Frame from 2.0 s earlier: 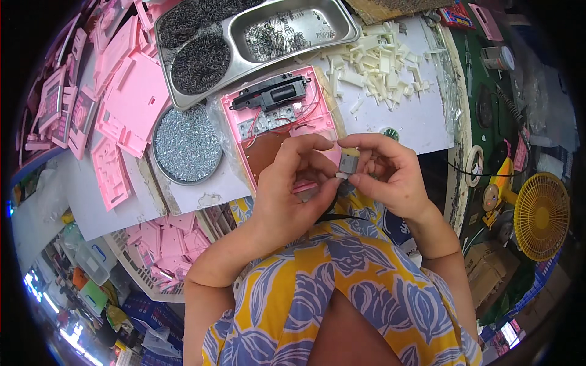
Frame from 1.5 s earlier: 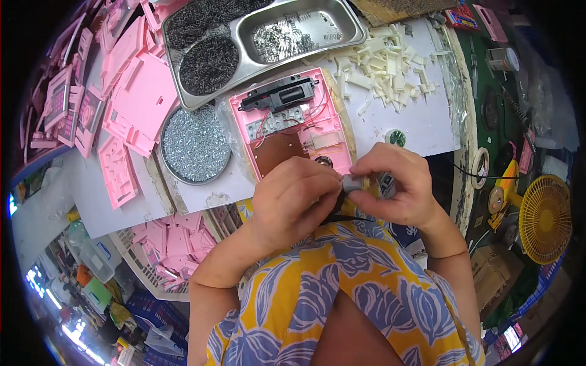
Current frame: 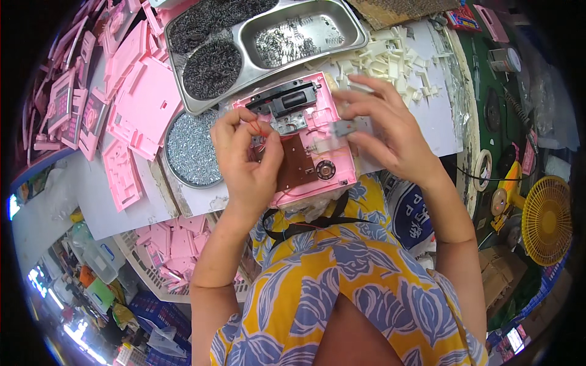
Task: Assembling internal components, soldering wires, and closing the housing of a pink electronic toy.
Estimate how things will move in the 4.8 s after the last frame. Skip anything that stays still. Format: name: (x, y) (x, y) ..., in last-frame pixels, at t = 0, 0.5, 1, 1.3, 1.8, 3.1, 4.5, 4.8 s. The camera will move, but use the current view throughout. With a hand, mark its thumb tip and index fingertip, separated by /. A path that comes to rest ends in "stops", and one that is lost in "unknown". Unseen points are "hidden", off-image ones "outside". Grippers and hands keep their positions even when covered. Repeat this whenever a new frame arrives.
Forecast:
small gray motor: (343, 128) (324, 117) stops
black soldering iron: (528, 131) (528, 131) (528, 131) (528, 131) (528, 131) (526, 134) (386, 155) (401, 149)
red and green wires: (259, 128) (273, 129) (273, 132) (289, 143) (269, 121) hidden (237, 147) (238, 146)
left hand: (277, 137)/(270, 133) (291, 141)/(283, 139) (283, 139)/(280, 120) (298, 144)/(300, 126) (272, 129)/(264, 122) (315, 132)/(311, 128) (319, 127)/(315, 121) (318, 127)/(316, 120)
right hand: (354, 134)/(349, 116) (336, 121)/(334, 106) (317, 140)/(315, 128) (317, 154)/(300, 141) (316, 137)/(312, 121) (525, 127)/(524, 131) (381, 165)/(390, 150) (398, 162)/(410, 145)

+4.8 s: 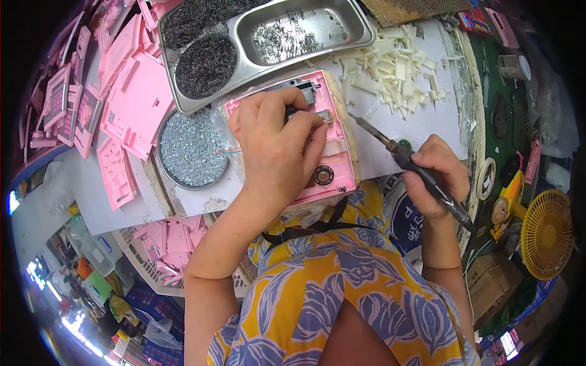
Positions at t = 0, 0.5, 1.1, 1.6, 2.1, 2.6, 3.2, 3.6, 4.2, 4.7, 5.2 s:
black soldering iron: (406, 159) (408, 150) (401, 145) (390, 147) (407, 149) (422, 153) (398, 115) (199, 134) (242, 128) (300, 141) (322, 161)
red and green wires: (231, 151) (230, 151) (230, 151) (231, 151) (231, 150) (230, 151) (265, 134) (289, 123) (290, 123) (285, 118) (288, 115)
left hand: (318, 130)/(315, 123) (319, 130)/(315, 124) (322, 125)/(318, 116) (321, 126)/(318, 118) (323, 125)/(317, 124) (326, 127)/(317, 116) (282, 132)/(276, 126) (291, 132)/(287, 127) (286, 131)/(285, 131) (283, 128)/(275, 126) (277, 124)/(271, 125)
right hand: (401, 172)/(416, 155) (399, 166)/(415, 149) (388, 163)/(401, 145) (382, 164)/(394, 148) (395, 161)/(408, 144) (408, 160)/(422, 144) (394, 132)/(408, 98) (302, 124)/(289, 72) (305, 126)/(295, 86) (324, 138)/(325, 98) (370, 163)/(364, 139)

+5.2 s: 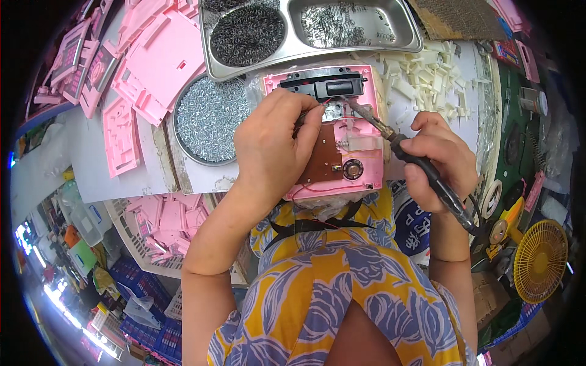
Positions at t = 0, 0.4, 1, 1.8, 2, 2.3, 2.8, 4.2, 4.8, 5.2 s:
black soldering iron: (408, 152) (400, 149) (408, 151) (402, 142) (403, 141) (404, 140) (415, 147) (446, 158) (399, 136) (428, 202)
red and green wires: (327, 102) (326, 103) (326, 103) (327, 103) (328, 102) (327, 101) (329, 101) (303, 106) stops
left hand: (313, 109)/(308, 109) (313, 109)/(308, 109) (316, 110)/(310, 110) (319, 108)/(312, 109) (315, 108)/(310, 109) (320, 107)/(313, 108) (320, 107)/(313, 108) (349, 157)/(348, 155) (347, 157)/(347, 154) (340, 160)/(344, 152)
right hand: (405, 165)/(406, 140) (393, 161)/(396, 141) (402, 161)/(402, 144) (393, 151)/(393, 132) (393, 150)/(394, 131) (396, 148)/(395, 129) (408, 157)/(408, 135) (437, 171)/(448, 139) (374, 164)/(388, 133) (418, 210)/(421, 194)

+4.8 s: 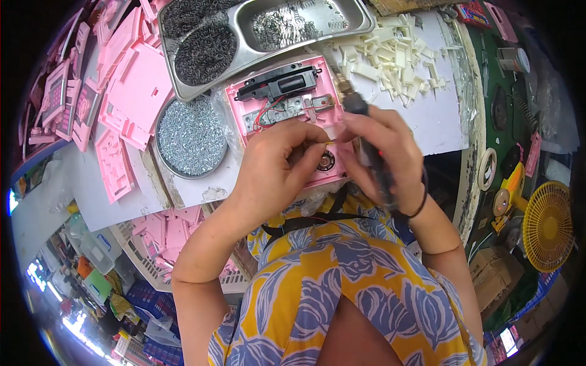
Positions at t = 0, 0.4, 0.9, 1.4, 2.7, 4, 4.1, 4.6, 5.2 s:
black soldering iron: (360, 119) (406, 181) (394, 177) (397, 178) (397, 178) (545, 156) (539, 142) (537, 137) (537, 137)
thin yellow wire: (330, 142) (322, 154) (323, 152) (323, 152) hidden hidden hidden (307, 161) (307, 161)
left hand: (317, 150)/(317, 146) (312, 154)/(314, 146) (312, 156)/(313, 146) (312, 157)/(314, 146) (316, 158)/(322, 148) (305, 159)/(310, 147) (308, 159)/(311, 147) (300, 170)/(306, 149) (287, 122)/(282, 114)
right hand: (344, 152)/(343, 117) (397, 191)/(397, 174) (382, 184)/(380, 172) (388, 188)/(387, 176) (391, 188)/(389, 177) (545, 151)/(546, 151) (538, 132)/(538, 131) (341, 174)/(340, 155) (327, 104)/(343, 99)

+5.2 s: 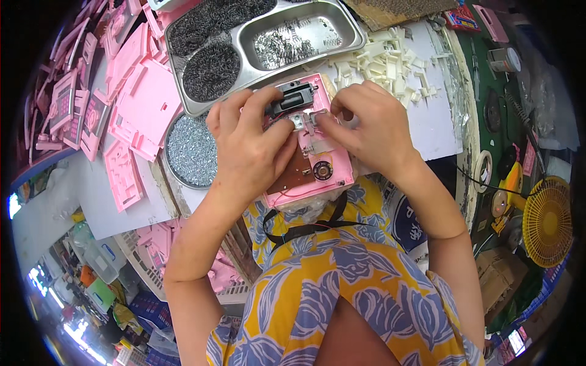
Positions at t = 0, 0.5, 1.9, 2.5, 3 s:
pink housing cover: hidden hidden hidden (269, 91) (294, 137)
left hand: (289, 136)/(284, 128) (286, 139)/(283, 132) (299, 185)/(318, 136) (281, 139)/(261, 82) (277, 163)/(238, 115)

